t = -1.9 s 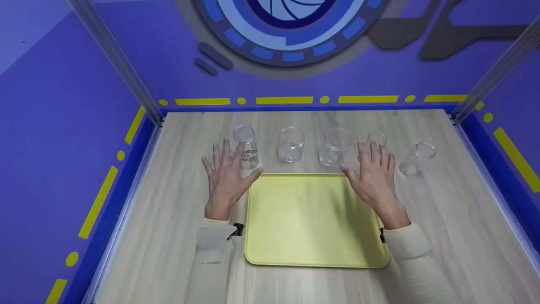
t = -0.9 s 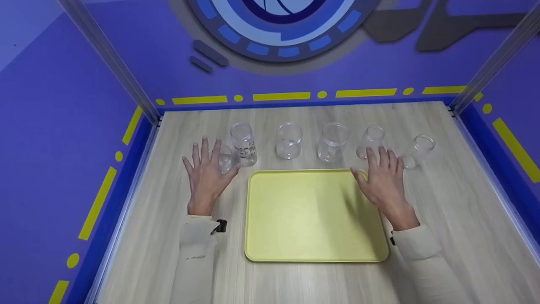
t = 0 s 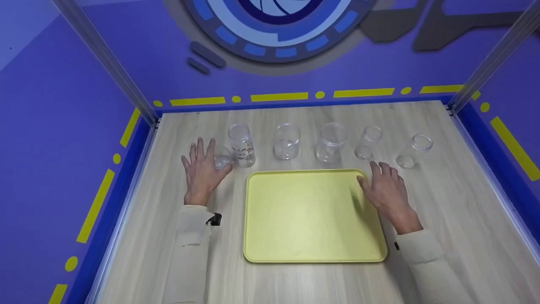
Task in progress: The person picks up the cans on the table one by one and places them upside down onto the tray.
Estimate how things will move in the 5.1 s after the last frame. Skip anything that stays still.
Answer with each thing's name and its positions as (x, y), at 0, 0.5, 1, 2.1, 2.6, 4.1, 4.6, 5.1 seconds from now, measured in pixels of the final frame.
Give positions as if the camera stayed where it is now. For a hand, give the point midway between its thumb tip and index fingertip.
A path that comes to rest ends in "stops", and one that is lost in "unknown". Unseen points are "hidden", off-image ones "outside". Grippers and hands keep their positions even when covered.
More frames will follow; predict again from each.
right hand: (369, 173) (371, 179) (371, 184) (374, 194) stops

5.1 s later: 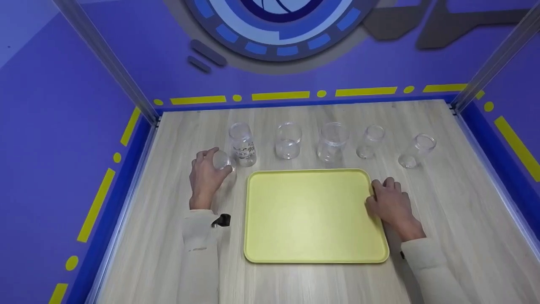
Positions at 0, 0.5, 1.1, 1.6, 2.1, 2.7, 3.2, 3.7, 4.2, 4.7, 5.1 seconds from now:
short wide clear plastic jar: (222, 162) (225, 166) (237, 171) (243, 170) (249, 167) (262, 169) (271, 169) (279, 172) (286, 173) (291, 174) (294, 175)
left hand: (227, 160) (229, 162) (237, 167) (240, 166) (243, 164) (255, 163) (264, 165) (272, 165) (278, 165) (283, 167) (286, 168)
right hand: (375, 196) (375, 196) (375, 195) (375, 195) (376, 195) (376, 191) (370, 182) (354, 179) (336, 175) (324, 172) (318, 173)

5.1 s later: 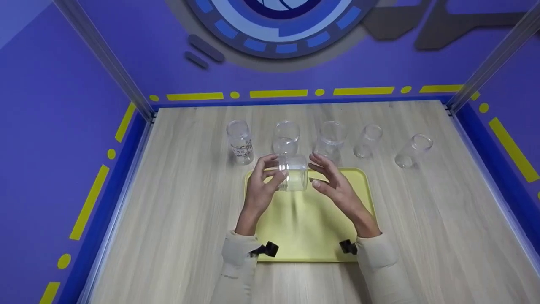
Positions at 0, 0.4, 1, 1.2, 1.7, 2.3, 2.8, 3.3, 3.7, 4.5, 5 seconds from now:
short wide clear plastic jar: (293, 173) (296, 174) (299, 175) (300, 175) (301, 174) (302, 174) (304, 175) (311, 173) (316, 173) (321, 173) (328, 173)
left hand: (285, 166) (288, 168) (291, 168) (292, 169) (293, 169) (294, 168) (294, 168) (281, 167) (271, 169) (256, 176) (251, 182)
right hand: (316, 171) (312, 173) (311, 172) (312, 172) (313, 173) (313, 173) (315, 173) (323, 172) (327, 172) (332, 173) (334, 173)

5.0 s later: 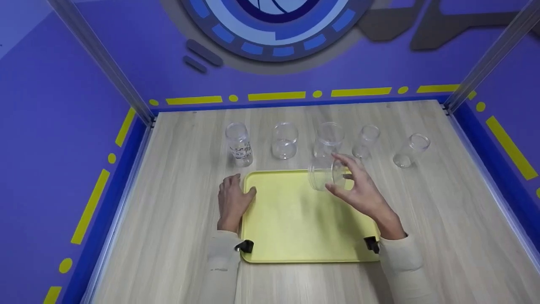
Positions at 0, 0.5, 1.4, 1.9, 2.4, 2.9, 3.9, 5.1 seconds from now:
short wide clear plastic jar: (326, 173) (332, 172) (341, 176) (346, 178) (347, 180) (347, 183) (347, 187) (347, 188)
right hand: (332, 174) (334, 173) (342, 174) (346, 176) (347, 179) (346, 181) (345, 185) (343, 186)

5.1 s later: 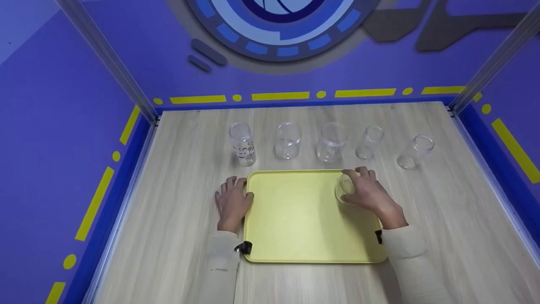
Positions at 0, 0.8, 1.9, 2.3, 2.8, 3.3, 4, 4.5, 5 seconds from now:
right hand: (346, 186) (346, 180) (357, 174) (360, 173) (367, 168) (376, 163) (387, 156) (395, 152) (405, 145)

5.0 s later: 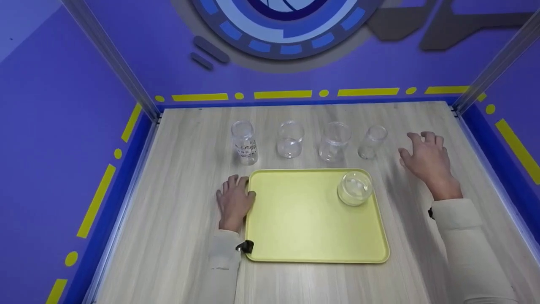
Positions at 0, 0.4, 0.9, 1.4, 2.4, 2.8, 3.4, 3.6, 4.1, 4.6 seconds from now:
right hand: (408, 145) (413, 143) (417, 140) (422, 140) (419, 142) (421, 141) (422, 142) (423, 143) (426, 143) (430, 141)

